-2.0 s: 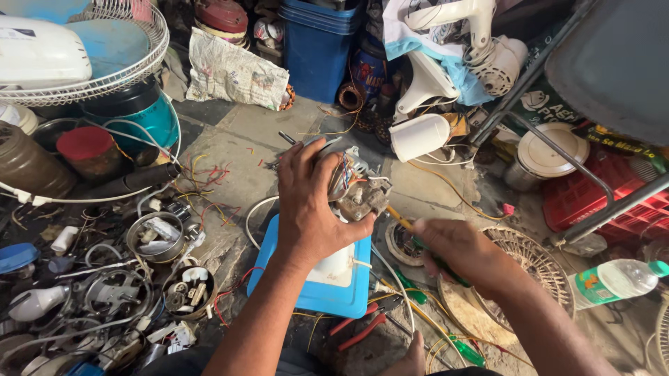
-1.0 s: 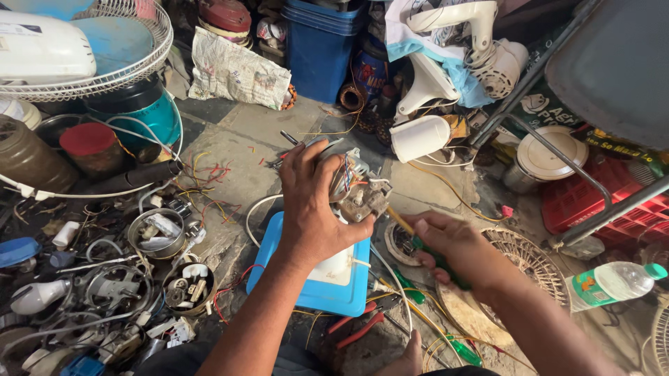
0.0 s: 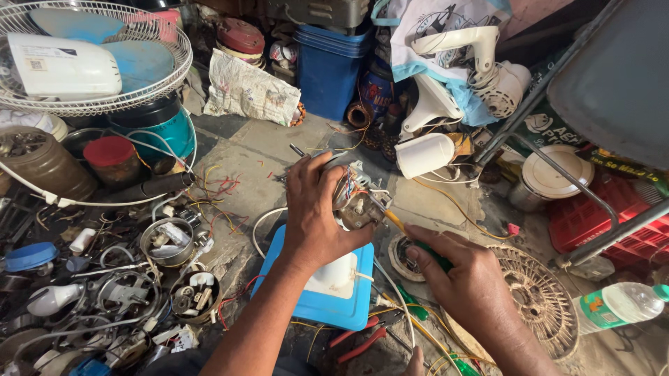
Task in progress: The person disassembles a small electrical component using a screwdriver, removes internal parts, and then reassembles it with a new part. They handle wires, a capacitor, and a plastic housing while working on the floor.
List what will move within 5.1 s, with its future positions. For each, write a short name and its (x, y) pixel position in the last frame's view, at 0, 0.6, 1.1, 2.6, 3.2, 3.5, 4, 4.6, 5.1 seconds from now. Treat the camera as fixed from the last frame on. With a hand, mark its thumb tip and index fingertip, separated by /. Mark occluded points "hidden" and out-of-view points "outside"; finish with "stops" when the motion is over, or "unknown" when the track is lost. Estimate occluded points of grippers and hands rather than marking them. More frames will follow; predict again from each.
green-handled screwdriver with yellow shaft: (414, 240) (409, 232) (411, 237) (413, 235) (412, 243) (409, 232) (412, 236) (446, 358) (449, 356)
table fan body with exposed motor and blue base: (350, 212) (351, 207) (353, 211) (340, 208) (338, 210) (340, 209) (342, 213) (339, 218) (336, 210)
left hand: (370, 222)/(343, 167) (371, 218)/(343, 161) (372, 220)/(346, 164) (361, 221)/(331, 166) (361, 224)/(331, 165) (364, 224)/(333, 166) (365, 228)/(334, 172) (285, 151)/(289, 152) (280, 157)/(288, 148)
right hand: (414, 256)/(411, 226) (409, 250)/(408, 226) (411, 239)/(405, 221) (399, 242)/(409, 228) (396, 232)/(390, 242) (409, 246)/(418, 226) (407, 228)/(399, 224) (444, 361)/(438, 357) (447, 359)/(437, 352)

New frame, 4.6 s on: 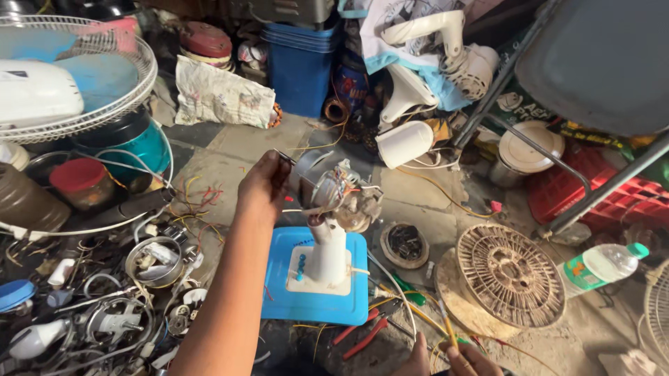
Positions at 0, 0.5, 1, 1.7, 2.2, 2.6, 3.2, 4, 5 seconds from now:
green-handled screwdriver with yellow shaft: (454, 343) (458, 340) (434, 328) (342, 256) (396, 350) (440, 305) (372, 244) (399, 202) (325, 207)
table fan body with exposed motor and blue base: (334, 211) (331, 203) (330, 205) (338, 217) (303, 242) (294, 257) (299, 238) (300, 250) (309, 261)
left hand: (272, 146)/(276, 147) (267, 152)/(275, 143) (272, 145)/(287, 140) (278, 148)/(299, 158) (261, 154)/(276, 166) (257, 276)/(253, 263) (333, 274)/(310, 242) (310, 253)/(305, 232) (331, 228)/(320, 218)
right hand: (453, 346)/(446, 342) (455, 343)/(445, 337) (416, 332)/(420, 332) (300, 255)/(336, 246) (392, 338)/(391, 331) (447, 316)/(460, 300) (329, 250)/(335, 214) (462, 84)/(437, 104) (317, 86)/(306, 99)

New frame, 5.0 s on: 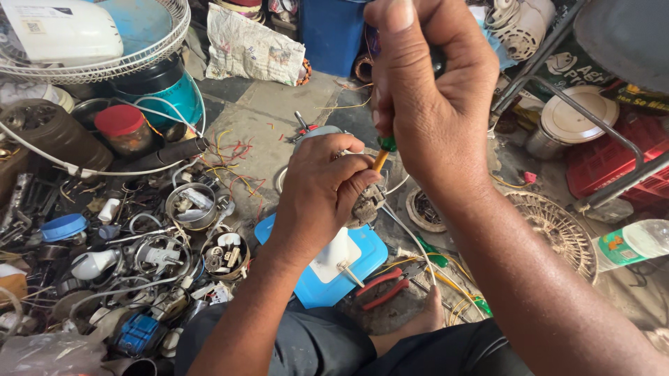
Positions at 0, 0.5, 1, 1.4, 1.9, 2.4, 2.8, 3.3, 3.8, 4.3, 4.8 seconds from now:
green-handled screwdriver with yellow shaft: (388, 144) (396, 134) (410, 133) (410, 125) (391, 116) (387, 111) (386, 130) (390, 125) (397, 125) (397, 126) (395, 118)
left hand: (378, 176)/(366, 166) (382, 177)/(368, 170) (386, 175)/(371, 174) (386, 174)/(371, 175) (378, 171)/(362, 171) (374, 184)/(365, 171) (358, 192)/(362, 182) (358, 195)/(363, 183) (357, 198)/(362, 182) (354, 193)/(362, 179) (364, 193)/(362, 178)
right hand: (398, 11)/(377, 31) (431, 3)/(399, 61) (436, 45)/(430, 94) (392, 46)/(388, 82) outside/(379, 40) (378, 80)/(368, 83) (370, 125)/(349, 100) (370, 107)/(354, 93) (388, 111)/(372, 77) (397, 116)/(377, 82) (392, 103)/(380, 71)

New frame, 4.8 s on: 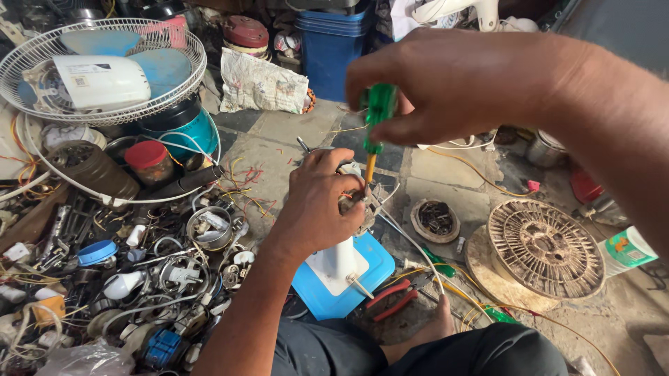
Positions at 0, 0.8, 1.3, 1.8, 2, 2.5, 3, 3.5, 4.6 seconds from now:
green-handled screwdriver with yellow shaft: (374, 142) (453, 104) (427, 239) (421, 227) (456, 249) (424, 223) (357, 168) (343, 167) (344, 161)
table fan body with exposed motor and blue base: (353, 215) (351, 216) (353, 216) (351, 214) (340, 219) (340, 219) (345, 213) (347, 214) (350, 217)
left hand: (360, 208)/(358, 195) (369, 198)/(353, 193) (362, 197)/(353, 190) (364, 166)/(347, 164) (319, 202)/(310, 199) (321, 279)/(329, 272) (352, 230)/(330, 200) (356, 232)/(334, 207) (360, 232)/(336, 212)
right hand: (369, 131)/(359, 105) (480, 82)/(477, 20) (376, 221)/(369, 184) (376, 202)/(380, 169) (412, 222)/(422, 195) (394, 292)/(380, 277) (365, 133)/(379, 102) (338, 138)/(344, 104) (343, 67)/(352, 124)

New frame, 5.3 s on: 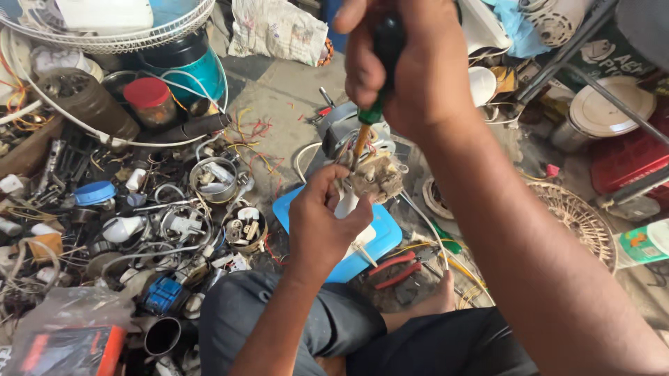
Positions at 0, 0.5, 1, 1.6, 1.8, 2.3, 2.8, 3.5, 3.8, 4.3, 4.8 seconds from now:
green-handled screwdriver with yellow shaft: (369, 113) (368, 111) (367, 108) (372, 109) (367, 110) (376, 100) (373, 107) (377, 104) (379, 102) (380, 105) (446, 131)
left hand: (373, 200)/(349, 175) (369, 199)/(345, 171) (373, 199)/(349, 172) (373, 199)/(349, 172) (373, 199)/(349, 171) (371, 201)/(348, 172) (371, 200)/(348, 171) (371, 200)/(350, 169) (353, 180)/(352, 163) (359, 175)/(351, 168) (366, 171)/(353, 171)

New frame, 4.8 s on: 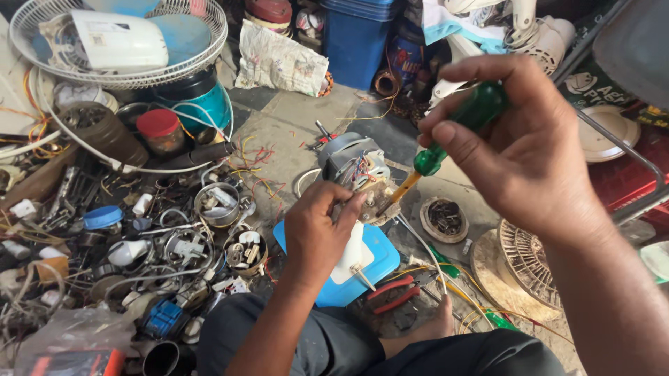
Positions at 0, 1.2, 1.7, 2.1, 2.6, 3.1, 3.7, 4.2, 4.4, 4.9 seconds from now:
green-handled screwdriver with yellow shaft: (428, 161) (413, 167) (403, 191) (397, 178) (387, 166) (382, 183) (386, 180) (394, 161) (388, 165) (403, 170)
left hand: (361, 196)/(348, 196) (334, 211)/(336, 206) (369, 217)/(362, 212) (369, 219)/(364, 218) (384, 220)/(373, 215) (382, 221)/(369, 214) (381, 223)/(369, 215) (384, 223)/(370, 213) (384, 220)/(371, 211) (389, 219)/(375, 205)
right hand: (440, 126)/(452, 69) (422, 141)/(435, 102) (422, 186)/(417, 155) (405, 156)/(410, 134) (424, 46)/(391, 107) (399, 60)/(354, 118) (431, 55)/(386, 127) (449, 49)/(390, 108) (439, 40)/(381, 105) (426, 74)/(400, 116)

